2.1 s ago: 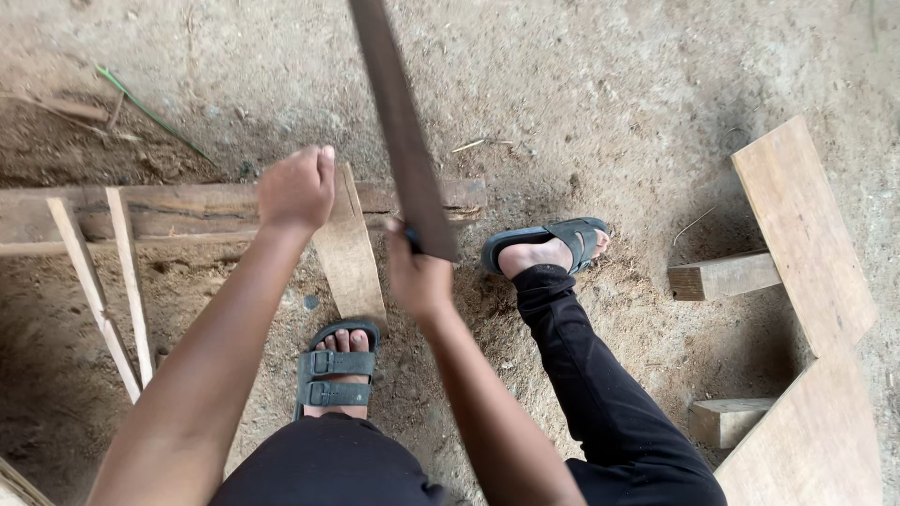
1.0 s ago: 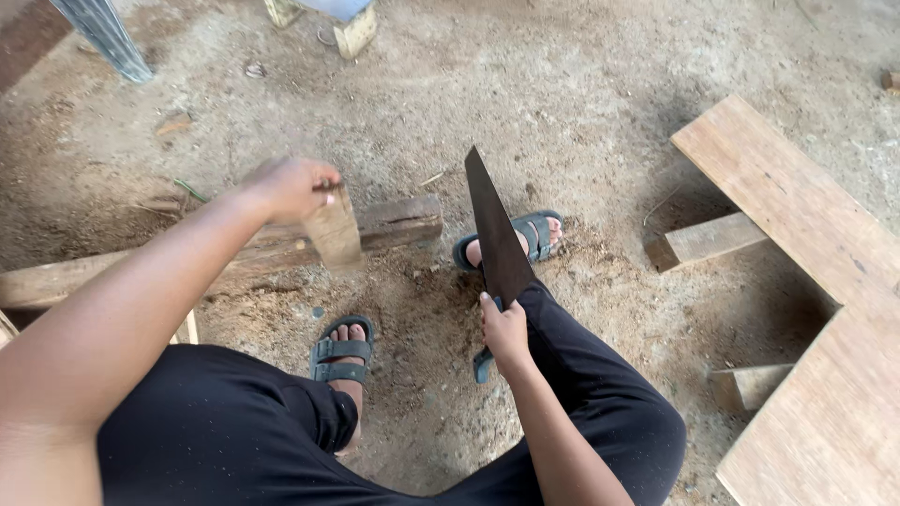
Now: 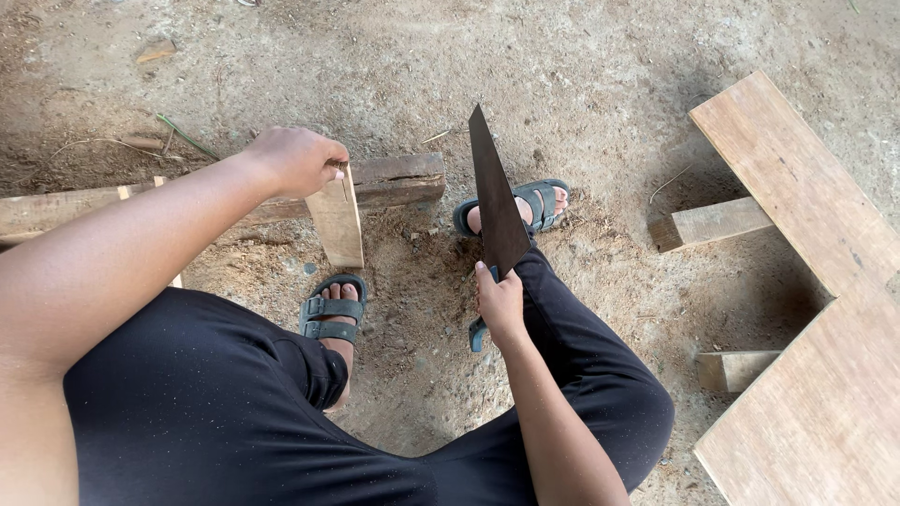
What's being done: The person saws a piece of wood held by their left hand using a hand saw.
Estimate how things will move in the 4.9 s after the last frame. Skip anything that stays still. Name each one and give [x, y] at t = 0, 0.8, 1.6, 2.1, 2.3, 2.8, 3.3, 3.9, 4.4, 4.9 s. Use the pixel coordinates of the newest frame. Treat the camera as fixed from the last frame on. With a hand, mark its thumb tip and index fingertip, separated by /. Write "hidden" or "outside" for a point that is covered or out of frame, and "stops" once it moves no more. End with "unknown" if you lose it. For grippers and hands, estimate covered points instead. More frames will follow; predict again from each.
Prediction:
hand saw: [498, 218] [489, 223] [464, 229] [461, 233] stops
left hand: [335, 175]/[343, 158] [333, 164]/[340, 144] [321, 160]/[331, 144] [353, 167]/[342, 155] [357, 167]/[347, 162] [332, 164]/[340, 151] [320, 156]/[351, 141] [334, 164]/[346, 140] [331, 163]/[347, 145] [329, 170]/[336, 144]
right hand: [479, 265]/[482, 279] [474, 265]/[477, 274] [455, 276]/[462, 288] [456, 282]/[462, 293] [455, 281]/[459, 291] [456, 280]/[461, 291] [457, 280]/[461, 290] [457, 283]/[461, 294] stops

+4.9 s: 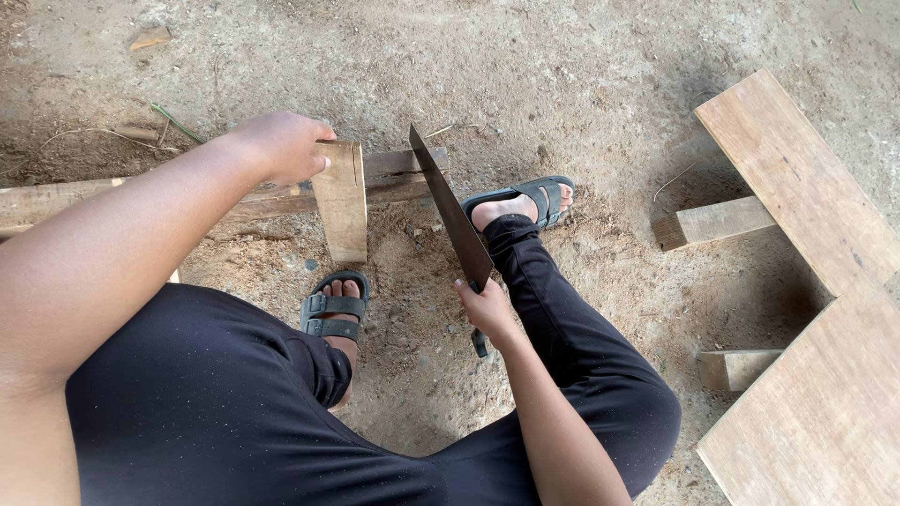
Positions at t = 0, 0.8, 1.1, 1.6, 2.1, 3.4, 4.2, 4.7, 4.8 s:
hand saw: [463, 233] [466, 230] [471, 223] [429, 198] [408, 204] [559, 186] [474, 257] [493, 243] [497, 239]
short flat wooden board: [342, 201] [341, 198] [342, 195] [345, 196] [348, 205] [455, 158] hidden hidden hidden
left hand: [323, 163]/[330, 136] [320, 156]/[328, 128] [319, 157]/[326, 128] [328, 151]/[329, 131] [340, 160]/[340, 154] [450, 83]/[443, 82] [559, 201]/[558, 193] [604, 323]/[603, 306] [601, 322]/[599, 304]
right hand: [456, 282]/[462, 296] [458, 280]/[464, 292] [457, 278]/[455, 273] [461, 276]/[474, 230] [476, 278]/[458, 234] [636, 213]/[605, 185] [535, 328]/[526, 283] unknown

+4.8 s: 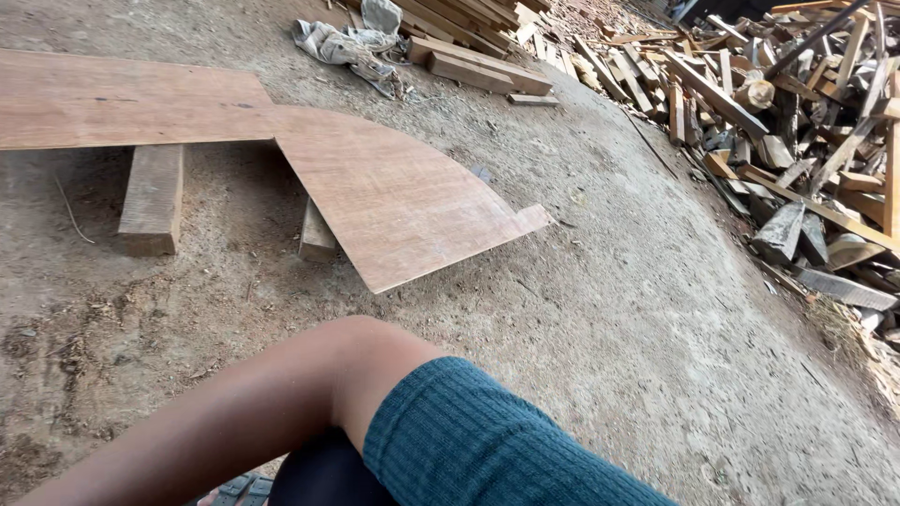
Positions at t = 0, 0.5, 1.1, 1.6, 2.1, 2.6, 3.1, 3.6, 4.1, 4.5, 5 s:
left hand: [170, 436]/[152, 421] outside/[7, 491] outside outside outside outside outside outside outside unknown

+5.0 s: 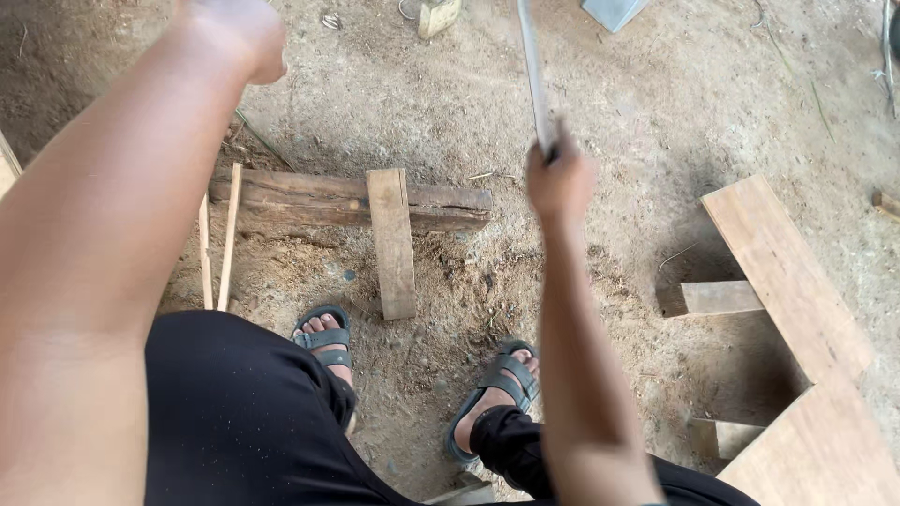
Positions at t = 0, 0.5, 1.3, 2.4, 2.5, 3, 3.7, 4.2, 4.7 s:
hand saw: [536, 84] [464, 187] [431, 200] [430, 186] [434, 198] [446, 199] [444, 186] [429, 173] [433, 204]
short flat wooden board: [392, 243] [392, 243] [412, 229] [419, 213] [419, 213] [419, 213] [419, 205] [409, 203] [411, 198]
left hand: [277, 70]/[262, 63] [395, 144]/[376, 149] [421, 146]/[403, 172] [412, 165]/[400, 151] [406, 184]/[397, 164] [404, 202]/[398, 185] [424, 139]/[413, 159] [409, 138]/[409, 154] [408, 134]/[407, 144]
right hand: [536, 143]/[552, 119] [448, 247]/[447, 259] [421, 249]/[419, 261] [424, 241]/[433, 227] [429, 251]/[437, 240] [433, 257]/[444, 235] [423, 242]/[436, 230] [419, 232]/[420, 234] [422, 251]/[422, 258]

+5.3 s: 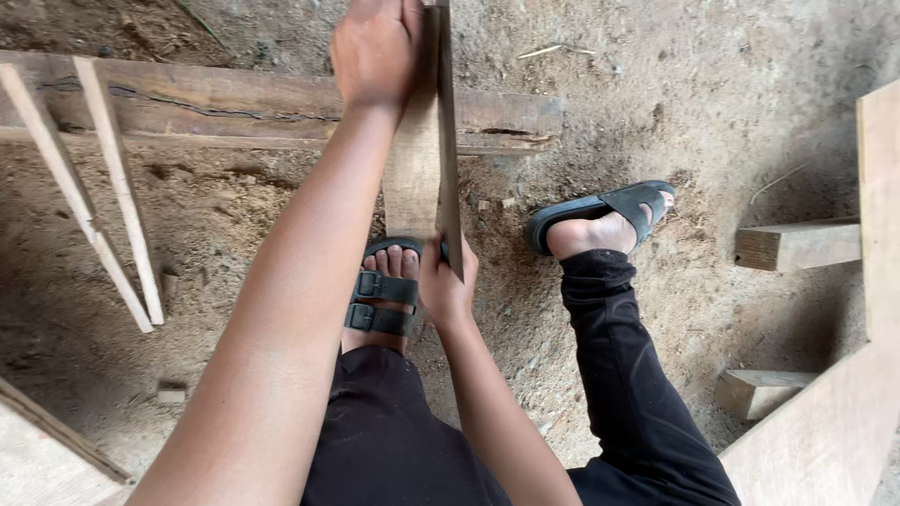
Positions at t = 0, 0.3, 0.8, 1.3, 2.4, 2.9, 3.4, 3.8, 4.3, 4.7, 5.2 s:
hand saw: [449, 148] [445, 150] [447, 151] [446, 167] [445, 189] [445, 162] [442, 144] [446, 200] [449, 237] [449, 193] [449, 125]
left hand: outside/[407, 14] outside/[401, 22] outside/[396, 34] outside/[397, 37] [392, 2]/[398, 46] [388, 0]/[392, 44] outside/[391, 46] [393, 2]/[393, 42] [394, 6]/[398, 47] [398, 1]/[401, 46] outside/[394, 44]
right hand: [435, 233]/[433, 234] [434, 247]/[439, 230] [434, 252]/[438, 234] [437, 264]/[437, 260] [434, 286]/[433, 283] [437, 263]/[436, 268] [430, 252]/[428, 266] [433, 288]/[433, 300] [438, 317]/[435, 323] [436, 285]/[433, 292] [435, 233]/[434, 250]

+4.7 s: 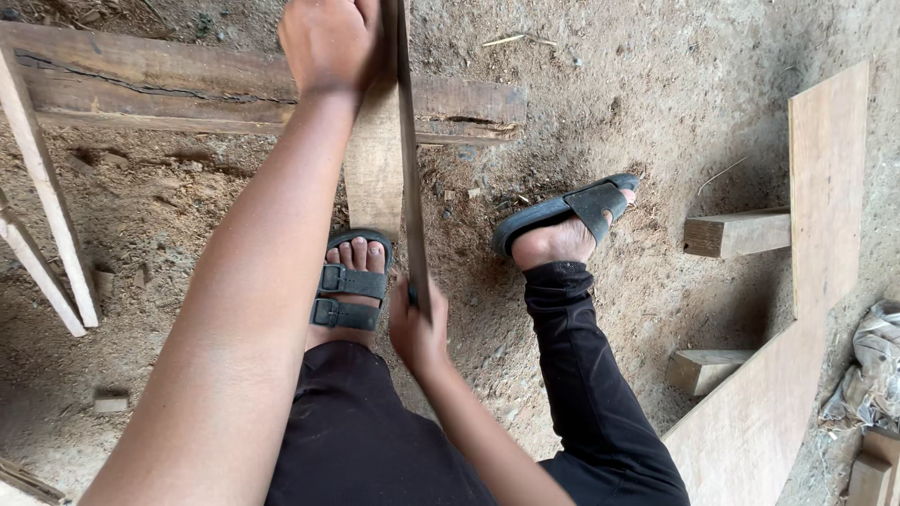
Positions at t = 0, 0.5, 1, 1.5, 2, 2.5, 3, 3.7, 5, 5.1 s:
hand saw: [412, 183] [410, 113] [408, 127] [409, 196] [411, 255] [407, 217] [410, 115] [413, 130] [410, 191] [412, 234]
right hand: [401, 277]/[398, 284] [398, 224]/[398, 241] [399, 235]/[399, 245] [401, 286]/[399, 298] [402, 323]/[399, 314] [393, 293]/[393, 307] [397, 228]/[396, 248] [394, 242]/[393, 256] [399, 286]/[397, 294] [401, 314]/[398, 317]

